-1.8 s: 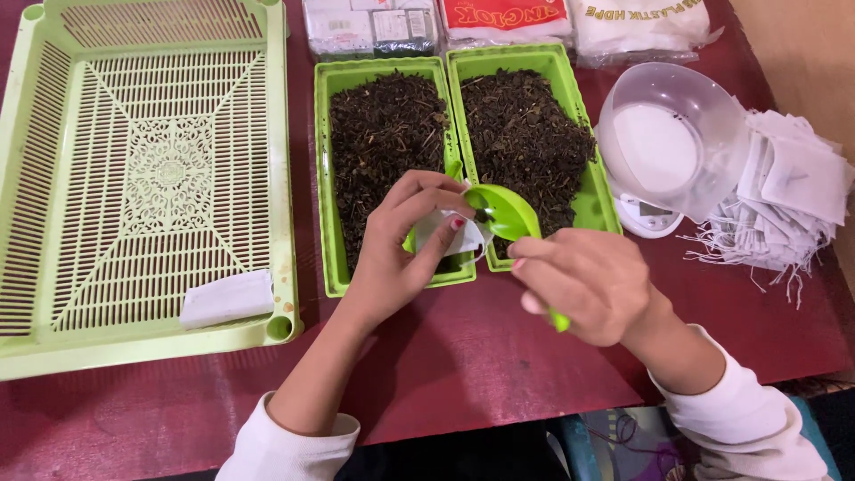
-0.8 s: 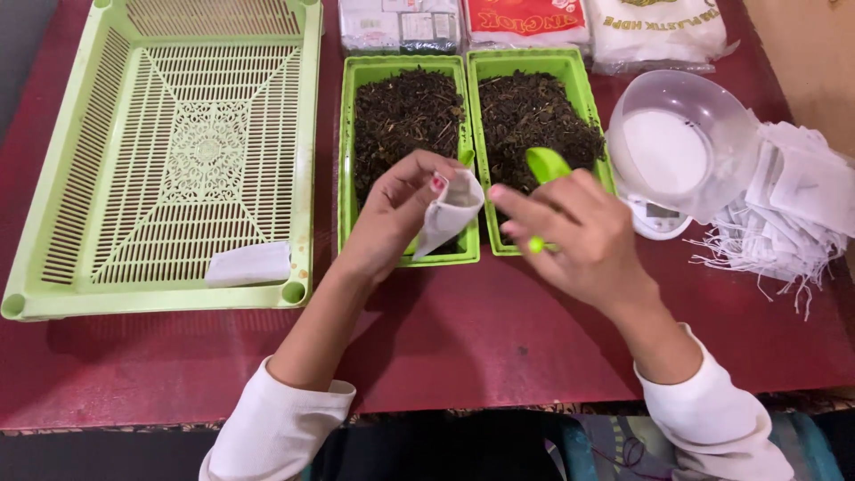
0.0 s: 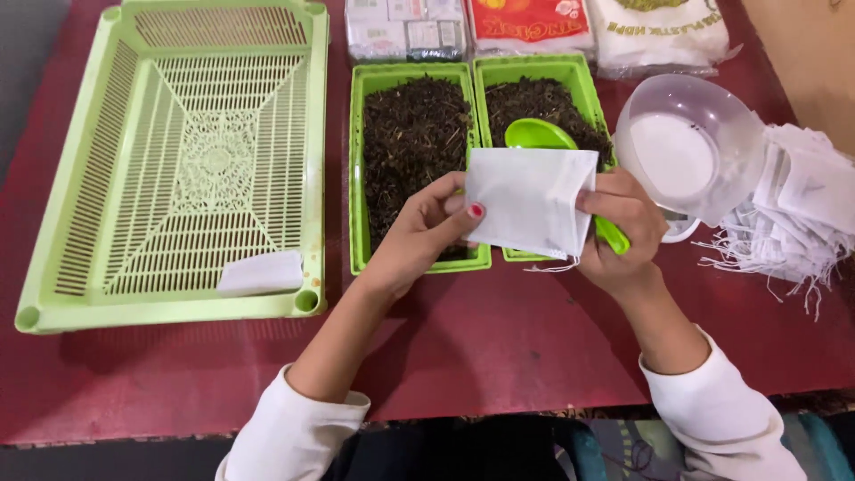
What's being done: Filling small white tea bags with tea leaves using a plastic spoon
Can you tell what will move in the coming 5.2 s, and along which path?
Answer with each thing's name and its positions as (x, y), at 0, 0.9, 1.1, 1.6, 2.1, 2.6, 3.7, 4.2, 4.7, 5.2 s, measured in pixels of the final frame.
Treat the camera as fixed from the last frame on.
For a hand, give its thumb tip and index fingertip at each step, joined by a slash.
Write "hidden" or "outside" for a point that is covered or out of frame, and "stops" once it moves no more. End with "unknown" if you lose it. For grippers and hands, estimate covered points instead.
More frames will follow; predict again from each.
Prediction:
green plastic spoon: (568, 160) (590, 164) (606, 177) (606, 175) (602, 175) (588, 160) (606, 166) (623, 170) (592, 177) (580, 139)
small white tea bag: (529, 200) (468, 154) (441, 161) (448, 182) (423, 201) (411, 196) stops
left hand: (480, 208)/(495, 189) (423, 171)/(437, 156) (407, 168)/(415, 146) (427, 204)/(425, 182) (417, 179)/(419, 169) (397, 193)/(419, 182) (420, 196)/(422, 185) stops
right hand: (569, 207)/(577, 205) (635, 174)/(635, 128) (635, 155)/(640, 117) (629, 139)/(617, 120) (632, 149)/(615, 132) (589, 159)/(584, 159) (630, 130)/(625, 141) (655, 130)/(641, 145) (591, 172)/(587, 173) (578, 164)/(570, 156)

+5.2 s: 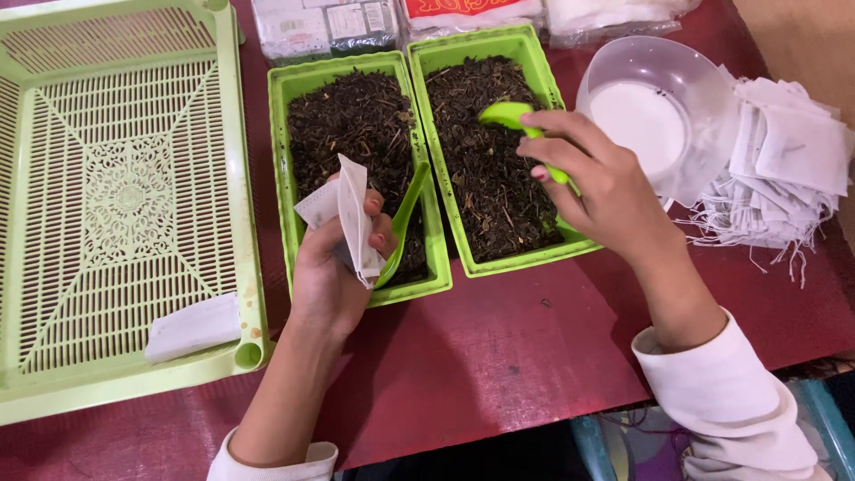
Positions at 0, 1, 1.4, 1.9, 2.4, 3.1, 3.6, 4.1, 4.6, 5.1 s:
green plastic spoon: (530, 131) (541, 138) (528, 167) (541, 159) (540, 164) (545, 137) (554, 103) (545, 155) (563, 147) (559, 140)
left hand: (358, 215)/(360, 197) (362, 214)/(355, 185) (360, 215)/(351, 179) (362, 216)/(353, 177) (363, 216)/(355, 177) (364, 213)/(357, 181) (370, 218)/(354, 178) stops
right hand: (532, 161)/(522, 151) (542, 153)/(542, 153) (539, 180)/(532, 178) (560, 158)/(552, 164) (574, 135)/(555, 157) (552, 152)/(547, 151) (561, 125)/(552, 122) (564, 180)/(548, 178) (601, 154)/(575, 173) (537, 151)/(564, 162)

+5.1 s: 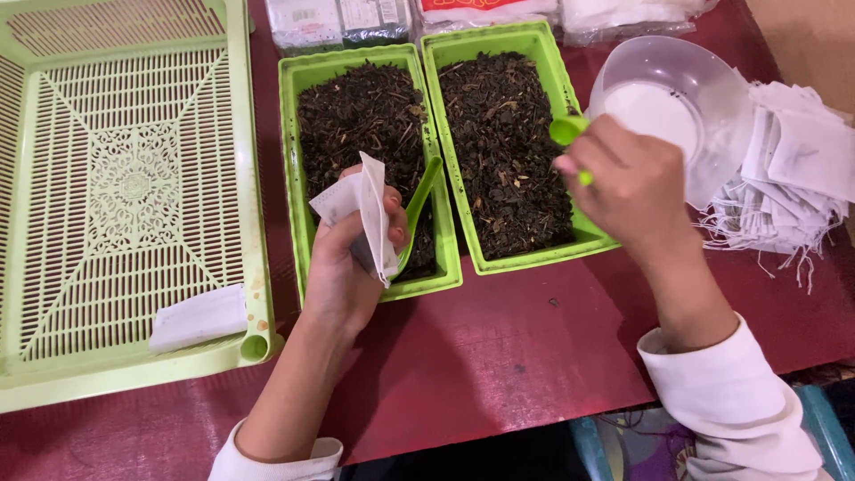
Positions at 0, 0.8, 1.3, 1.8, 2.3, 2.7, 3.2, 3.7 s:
green plastic spoon: (572, 139) (592, 137) (598, 130) (593, 124) (597, 125) (583, 124) (579, 152) (558, 169)
left hand: (378, 213)/(362, 169) (380, 214)/(364, 174) (379, 215)/(364, 172) (376, 200)/(375, 177) (375, 200)/(375, 179) (377, 207)/(375, 191) stops
right hand: (549, 150)/(576, 162) (634, 101)/(605, 137) (651, 89)/(613, 120) (639, 91)/(605, 120) (643, 92)/(608, 124) (590, 116)/(594, 139) (574, 154)/(587, 160) (540, 162)/(554, 174)

